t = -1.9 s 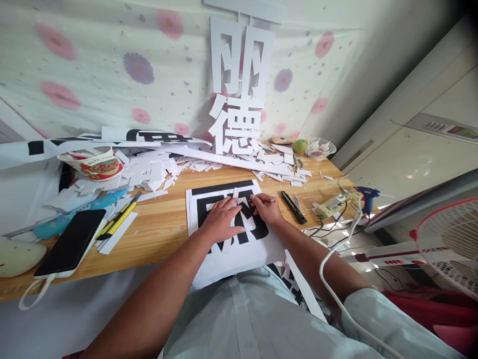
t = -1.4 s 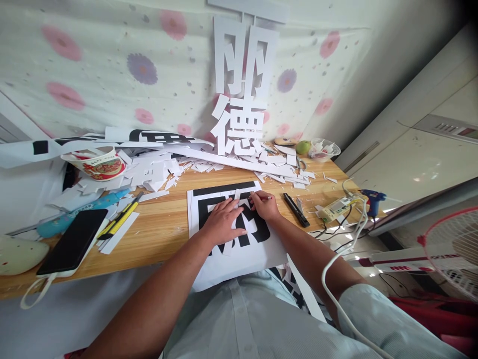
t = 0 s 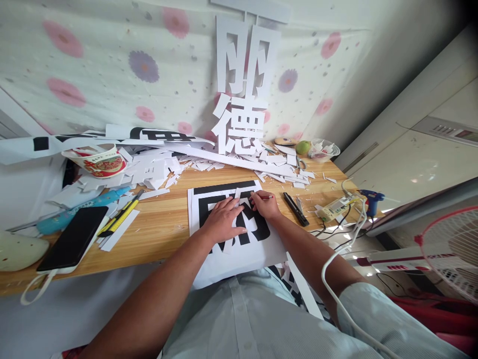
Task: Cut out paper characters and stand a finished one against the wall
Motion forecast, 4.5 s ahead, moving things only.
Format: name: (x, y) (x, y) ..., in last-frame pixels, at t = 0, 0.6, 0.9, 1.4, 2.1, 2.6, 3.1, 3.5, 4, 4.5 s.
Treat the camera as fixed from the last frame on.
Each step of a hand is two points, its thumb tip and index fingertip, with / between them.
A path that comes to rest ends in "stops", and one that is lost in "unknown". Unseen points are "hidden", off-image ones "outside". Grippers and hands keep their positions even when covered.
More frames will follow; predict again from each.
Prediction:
slim pen-style craft knife: (261, 197) (262, 198) (262, 199) (262, 200) (263, 201) (264, 202) (265, 204) (265, 204) (266, 206) (261, 198)
right hand: (250, 191)/(252, 201) (250, 192)/(252, 202) (251, 193)/(252, 202) (251, 194)/(253, 203) (253, 196)/(254, 204) (254, 197)/(254, 205) (254, 198)/(255, 207) (255, 199)/(256, 209) (255, 200)/(256, 210) (252, 191)/(253, 200)

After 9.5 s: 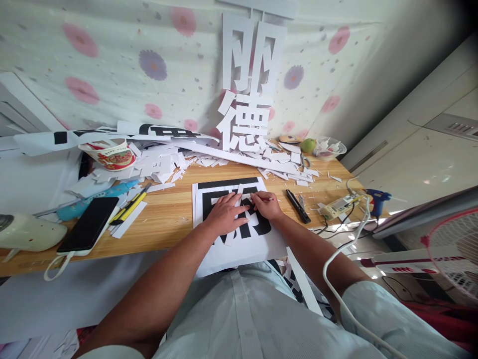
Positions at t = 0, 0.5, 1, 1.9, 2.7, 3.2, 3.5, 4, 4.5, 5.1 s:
slim pen-style craft knife: (262, 199) (263, 201) (264, 202) (265, 204) (267, 206) (268, 206) (271, 205) (264, 200) stops

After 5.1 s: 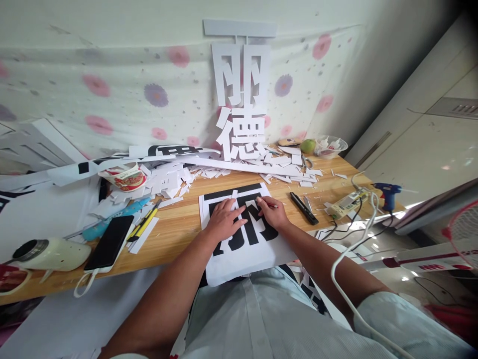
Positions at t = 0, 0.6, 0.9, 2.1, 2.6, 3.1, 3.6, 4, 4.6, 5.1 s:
right hand: (257, 197)/(257, 205) (248, 193)/(248, 201) stops

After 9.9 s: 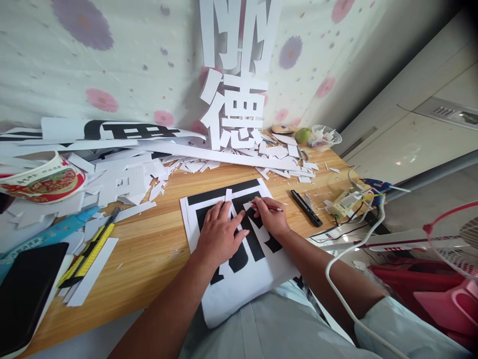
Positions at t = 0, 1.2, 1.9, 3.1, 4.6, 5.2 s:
right hand: (256, 196)/(252, 205) (257, 195)/(254, 206) (258, 200)/(254, 207) (253, 206)/(252, 218) (252, 207)/(251, 217) (255, 203)/(255, 213)

